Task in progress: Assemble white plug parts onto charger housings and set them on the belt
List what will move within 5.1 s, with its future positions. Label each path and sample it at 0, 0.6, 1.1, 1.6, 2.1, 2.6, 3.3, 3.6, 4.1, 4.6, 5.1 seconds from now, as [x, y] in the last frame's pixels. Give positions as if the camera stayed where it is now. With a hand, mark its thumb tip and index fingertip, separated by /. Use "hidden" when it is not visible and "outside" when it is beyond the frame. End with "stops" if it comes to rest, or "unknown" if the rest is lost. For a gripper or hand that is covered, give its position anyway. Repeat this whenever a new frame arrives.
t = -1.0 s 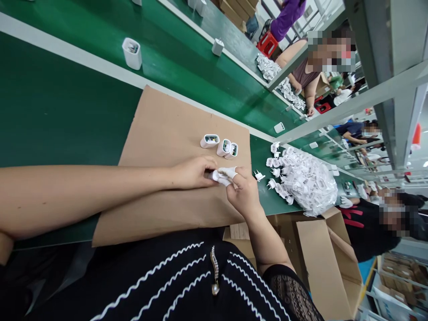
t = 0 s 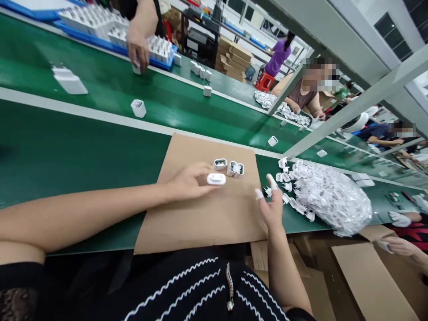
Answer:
white charger housing: [215, 180] [173, 104] [176, 114] [176, 114] [176, 114] hidden hidden hidden hidden hidden hidden
white two-pin plug cap: [216, 177] [169, 96] [170, 106] [170, 106] [170, 106] hidden hidden hidden hidden hidden hidden
white charger housing: [138, 108] [118, 103] [167, 141] [228, 190] [221, 187] [220, 187] [221, 188] [222, 190] [231, 179] [182, 114] [129, 102]
white two-pin plug cap: hidden [272, 188] [270, 189] [247, 189] [226, 189] [224, 189] [225, 190] [226, 191] [218, 172] [174, 109] [161, 105]
white charger housing: [273, 141] [273, 141] [273, 141] [273, 141] [273, 141] [273, 141] [273, 141] [273, 141] [273, 141] [273, 141] [209, 118]
left hand: [219, 182]/[218, 176] [162, 103]/[138, 83] unknown
right hand: [257, 191]/[264, 177] [274, 188]/[272, 184] [263, 188]/[263, 183] [245, 189]/[246, 183] [234, 195]/[224, 186] [236, 194]/[225, 185] [234, 196]/[224, 188] [235, 196]/[226, 191] [265, 179]/[268, 170] [275, 182]/[273, 173] [270, 175]/[268, 174]

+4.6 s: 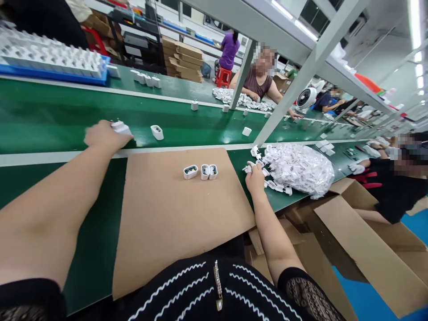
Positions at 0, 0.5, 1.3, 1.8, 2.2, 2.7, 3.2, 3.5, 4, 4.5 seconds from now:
white charger housing: [123, 131] [24, 137] [24, 137] [24, 137] [24, 137] [24, 137] hidden hidden hidden hidden
white two-pin plug cap: [118, 126] [98, 126] [98, 126] [98, 126] hidden hidden hidden hidden hidden hidden
white charger housing: [157, 132] [153, 129] [193, 195] [191, 195] [197, 199] [164, 140] [176, 133] stops
white two-pin plug cap: [248, 169] [245, 172] [189, 192] [188, 192] [198, 196] [162, 137] [155, 132] [151, 129] stops
white charger housing: [247, 131] [247, 131] [247, 131] [247, 131] [247, 131] [247, 131] [247, 131] [204, 130] [212, 144] [208, 192]
white two-pin plug cap: hidden hidden hidden hidden hidden hidden [241, 162] [225, 168] [225, 175] [227, 190]
left hand: [137, 135]/[114, 124] [157, 130]/[152, 122] [206, 199]/[202, 199] [207, 199]/[200, 201] [208, 200]/[205, 197] [170, 146]/[164, 138] unknown
right hand: [251, 171]/[248, 162] [243, 166]/[242, 165] [213, 193]/[201, 188] [212, 194]/[199, 193] [206, 196]/[201, 186] [259, 165]/[258, 162] [242, 156]/[240, 159] [233, 169]/[233, 163] [226, 180]/[226, 170] [228, 189]/[224, 182]

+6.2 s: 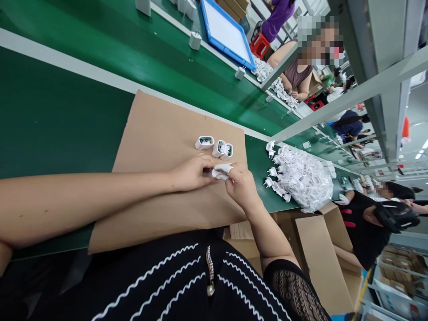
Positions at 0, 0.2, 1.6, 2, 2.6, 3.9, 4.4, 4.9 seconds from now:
white charger housing: [216, 173] [215, 173] [192, 85] [189, 80] outside stops
white two-pin plug cap: [219, 171] [219, 171] [187, 78] [185, 72] [144, 52] [144, 52] [144, 52] hidden
white charger housing: [205, 143] [205, 143] [205, 143] [205, 143] [204, 169] [201, 168] [198, 169] [198, 170]
white two-pin plug cap: hidden hidden hidden hidden [234, 167] [208, 167] [199, 167] [201, 168]
left hand: [221, 179]/[217, 177] [221, 180]/[217, 177] [197, 89]/[179, 85] [200, 96]/[181, 71] [211, 178]/[210, 167] [208, 178]/[207, 166] [205, 175]/[202, 172] [205, 176]/[200, 174]
right hand: [226, 176]/[211, 170] [229, 176]/[215, 170] [268, 176]/[267, 168] [274, 174]/[271, 170] [234, 164]/[233, 162] [214, 169]/[214, 159] [212, 171]/[201, 161] [215, 174]/[200, 166]

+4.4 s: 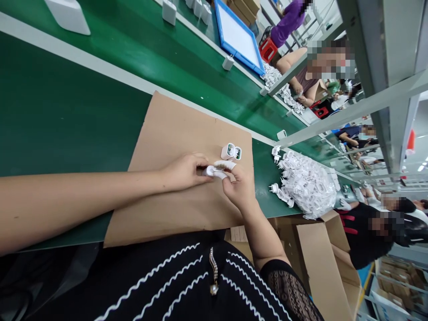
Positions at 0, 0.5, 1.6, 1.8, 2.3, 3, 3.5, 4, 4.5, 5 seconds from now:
white charger housing: [210, 171] [211, 173] [211, 85] [222, 90] stops
white two-pin plug cap: [214, 170] [215, 171] [219, 78] [230, 84] [230, 84] [230, 84] [230, 84] [230, 84] [230, 84] hidden
white charger housing: [282, 135] [282, 135] [282, 135] [282, 135] [286, 134] [245, 177] [236, 175] [241, 178] [258, 153] [210, 86]
white two-pin plug cap: hidden hidden [280, 159] [278, 155] [281, 160] [274, 173] [238, 173] [238, 174] [235, 139] [198, 73]
white two-pin plug cap: hidden hidden hidden hidden [261, 150] [261, 150] [261, 150] [261, 150] [261, 150] [260, 162]
left hand: [216, 177]/[213, 174] [216, 178]/[211, 176] [212, 85]/[196, 78] [250, 99]/[240, 67] [260, 131]/[260, 125] [232, 182]/[233, 168] [232, 181]/[232, 174] [232, 182]/[231, 176] [222, 146]/[221, 137] [214, 85]/[186, 68]
right hand: [223, 174]/[214, 164] [226, 177]/[212, 168] [271, 161]/[271, 153] [267, 155]/[265, 147] [263, 157]/[266, 151] [255, 167]/[252, 160] [237, 179]/[227, 170] [236, 180]/[227, 177] [259, 158]/[259, 146] [261, 164]/[261, 155]

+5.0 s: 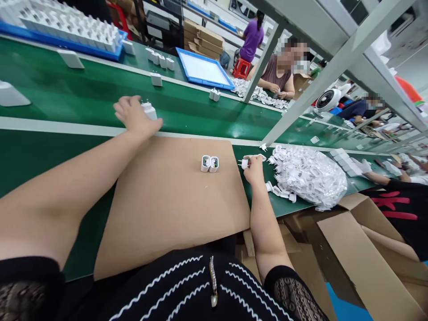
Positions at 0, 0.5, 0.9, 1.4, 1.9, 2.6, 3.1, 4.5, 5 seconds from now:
white charger housing: [150, 113] [8, 95] [8, 95] [8, 95] [8, 95] [8, 95] [8, 95] hidden hidden
white two-pin plug cap: [146, 107] [116, 101] [116, 101] [116, 101] [116, 101] hidden hidden hidden hidden
white charger housing: [205, 163] [196, 169] [189, 179] [179, 178] [177, 178] [178, 163] [131, 107] [26, 98] [26, 98]
white two-pin plug cap: [245, 163] [236, 161] [204, 174] [180, 176] [179, 176] [177, 158] [126, 100] [30, 90] [30, 90]
white charger housing: [214, 164] [214, 164] [214, 164] [214, 164] [214, 164] [214, 164] [214, 164] [206, 181] [206, 180]
white two-pin plug cap: hidden hidden hidden hidden hidden [240, 161] [252, 164] [209, 180] [208, 178]
left hand: [171, 112]/[148, 107] [204, 176]/[208, 168] [194, 186]/[195, 177] [192, 183]/[192, 179] [192, 184]/[189, 184] [188, 167]/[185, 158] [156, 111]/[146, 114] [207, 187]/[205, 183] [206, 185]/[205, 182]
right hand: [245, 165]/[243, 157] [233, 159]/[234, 156] [206, 174]/[207, 168] [190, 178]/[187, 172] [192, 180]/[187, 175] [239, 158]/[237, 152] [250, 165]/[253, 164] [215, 181]/[203, 176] [215, 180]/[203, 175]

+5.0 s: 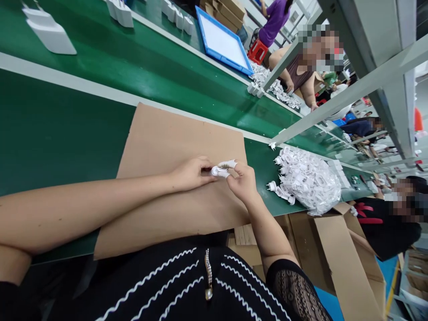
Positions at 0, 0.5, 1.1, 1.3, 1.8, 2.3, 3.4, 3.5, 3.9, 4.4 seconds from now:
white charger housing: [216, 171] [216, 171] [216, 172] [216, 174] [187, 114] hidden [96, 60] stops
white two-pin plug cap: [219, 170] [220, 170] [218, 170] [219, 171] [188, 110] hidden [86, 46] stops
white charger housing: hidden hidden [282, 133] [282, 133] [282, 133] [282, 133] [238, 169] [231, 169] [218, 166] [217, 164]
white two-pin plug cap: [273, 145] [273, 145] [273, 145] [273, 145] [270, 149] [240, 156] [243, 160] [234, 163] [220, 164] [221, 161]
left hand: [218, 178]/[216, 174] [219, 178]/[216, 174] [220, 182]/[217, 177] [220, 182]/[219, 175] [201, 125]/[193, 118] [202, 101]/[200, 67] [228, 172]/[222, 164] [224, 175]/[218, 165] [220, 172]/[214, 168] [220, 173]/[212, 168]
right hand: [229, 174]/[218, 167] [230, 175]/[218, 167] [220, 175]/[218, 169] [224, 167]/[223, 158] [270, 152]/[273, 147] [243, 163]/[241, 156] [243, 160]/[244, 154] [237, 163]/[236, 157] [228, 170]/[217, 159] [232, 168]/[219, 157]

